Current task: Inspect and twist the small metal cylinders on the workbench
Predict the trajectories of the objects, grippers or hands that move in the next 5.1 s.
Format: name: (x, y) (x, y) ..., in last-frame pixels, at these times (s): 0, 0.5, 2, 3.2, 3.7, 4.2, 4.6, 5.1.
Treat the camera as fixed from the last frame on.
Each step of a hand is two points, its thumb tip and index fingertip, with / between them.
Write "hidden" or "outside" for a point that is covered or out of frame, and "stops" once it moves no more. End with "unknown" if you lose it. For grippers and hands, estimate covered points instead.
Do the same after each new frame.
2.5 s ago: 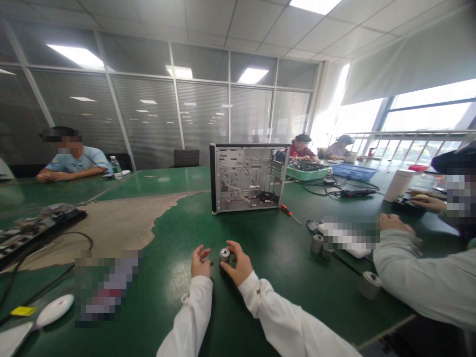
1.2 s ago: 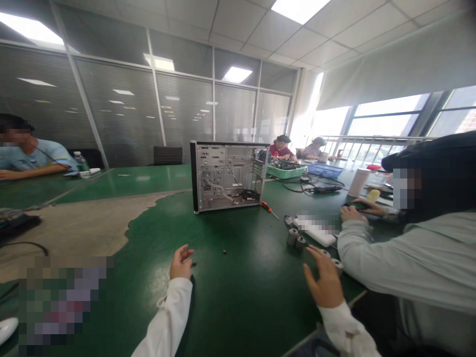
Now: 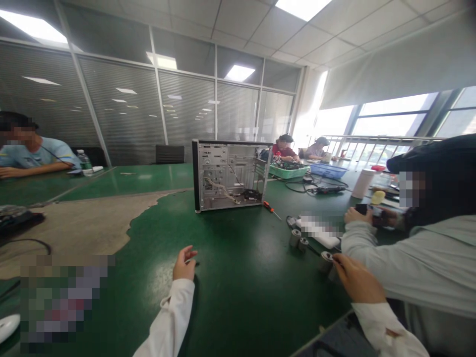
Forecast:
metal cylinder: (326, 263) (326, 263) hidden (206, 252) (210, 243) (219, 241) (219, 241) (214, 239)
left hand: (192, 261)/(192, 247) (192, 263)/(192, 248) (192, 261)/(192, 248) (198, 256)/(197, 248) (213, 263)/(208, 247) (213, 263)/(212, 255) (212, 263)/(211, 252) (211, 258)/(203, 249)
right hand: (336, 262)/(333, 259) (337, 261)/(337, 259) (323, 258)/(319, 252) (213, 272)/(213, 244) (222, 262)/(218, 243) (223, 264)/(217, 245) stops

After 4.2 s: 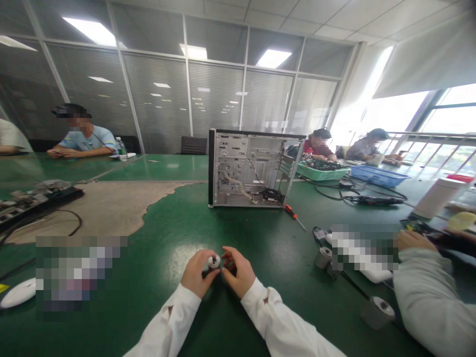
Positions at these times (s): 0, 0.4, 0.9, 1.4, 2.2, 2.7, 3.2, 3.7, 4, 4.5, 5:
metal cylinder: (213, 264) (213, 263) (211, 260) (211, 263) (219, 264) (213, 259) (207, 254) (208, 254) (201, 252) (203, 252) (210, 258)
left hand: (216, 269)/(216, 259) (215, 269)/(215, 256) (214, 263)/(207, 251) (207, 252)/(209, 253) (215, 257)/(227, 259) (202, 251)/(225, 264) (198, 249)/(219, 259) (202, 250)/(215, 259) (195, 248)/(209, 256) (202, 252)/(203, 252) (217, 268)/(202, 248)

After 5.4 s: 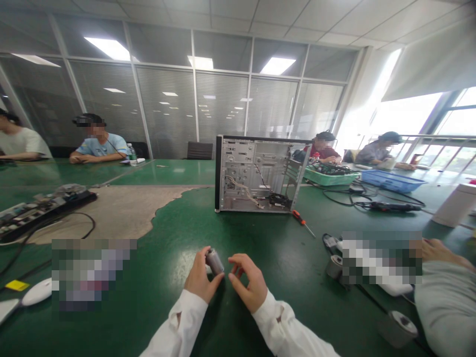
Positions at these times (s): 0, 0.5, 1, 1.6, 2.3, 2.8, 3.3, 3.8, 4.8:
metal cylinder: (214, 262) (218, 269) (220, 271) (221, 274) (209, 261) (207, 262) (209, 261) stops
left hand: (222, 275)/(211, 249) (222, 277)/(217, 253) (222, 276)/(222, 265) (223, 278)/(225, 267) (213, 266)/(210, 256) (211, 271)/(205, 251) (212, 274)/(207, 253) (205, 281)/(199, 259) (208, 271)/(206, 253)
right hand: (234, 277)/(229, 263) (234, 278)/(229, 263) (234, 277)/(228, 265) (233, 279)/(227, 274) (245, 268)/(242, 266) (249, 256)/(247, 251) (249, 256)/(248, 252) (259, 264)/(257, 258) (223, 275)/(221, 254)

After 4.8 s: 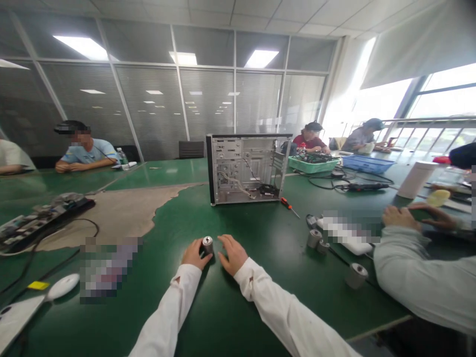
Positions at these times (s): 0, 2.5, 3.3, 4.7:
metal cylinder: (207, 246) (350, 271) stops
left hand: (208, 255)/(205, 241) (206, 263)/(218, 258) (188, 248)/(192, 245) (191, 250)/(195, 249)
right hand: (221, 254)/(218, 238) (246, 252)/(236, 247) (359, 270)/(358, 263) (341, 260)/(336, 250)

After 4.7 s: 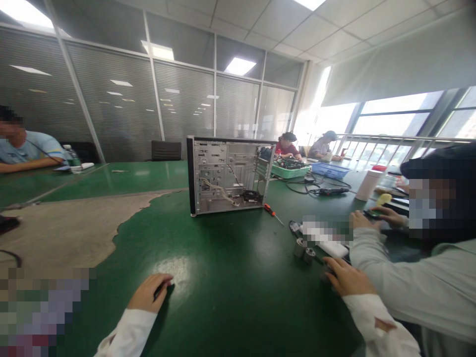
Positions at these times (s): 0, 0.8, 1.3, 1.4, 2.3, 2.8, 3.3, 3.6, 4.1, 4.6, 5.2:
metal cylinder: hidden (194, 262) (193, 263) (195, 266) (200, 268) (203, 270) (206, 274) (204, 277) (200, 268) stops
left hand: (167, 282)/(173, 280) (169, 286)/(175, 270) (195, 272)/(194, 255) (195, 274)/(196, 259) (200, 274)/(190, 262) (198, 272)/(196, 262) (201, 267)/(202, 270) (199, 273)/(208, 274) (188, 260)/(210, 276) (183, 257)/(206, 271) (200, 264)/(192, 262)
right hand: (330, 271)/(323, 260) (195, 271)/(191, 242) (216, 269)/(213, 247) (216, 270)/(212, 249) (215, 281)/(206, 259) (211, 283)/(207, 258) (213, 283)/(205, 269) (211, 286)/(204, 270) (211, 280)/(209, 254) (211, 272)/(208, 258) (212, 269)/(209, 257)

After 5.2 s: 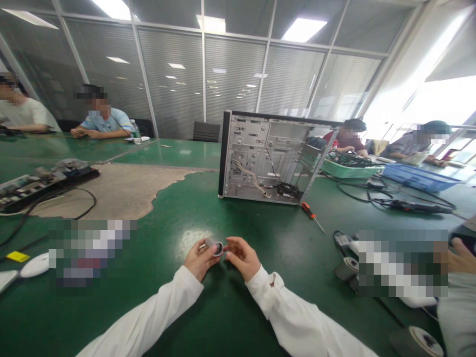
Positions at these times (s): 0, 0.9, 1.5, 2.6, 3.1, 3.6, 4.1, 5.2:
metal cylinder: (214, 248) (223, 252) (218, 255) (220, 259) (212, 250) (205, 243) (205, 243) (239, 284)
left hand: (216, 245)/(210, 240) (221, 270)/(223, 241) (222, 268)/(221, 250) (225, 269)/(225, 253) (217, 260)/(213, 245) (203, 255)/(204, 236) (200, 255)/(205, 237) (235, 293)/(239, 274)
right hand: (227, 254)/(227, 241) (226, 264)/(227, 238) (228, 259)/(226, 239) (228, 262)/(223, 254) (238, 248)/(235, 246) (242, 239)/(240, 232) (244, 237)/(242, 232) (249, 298)/(244, 272)

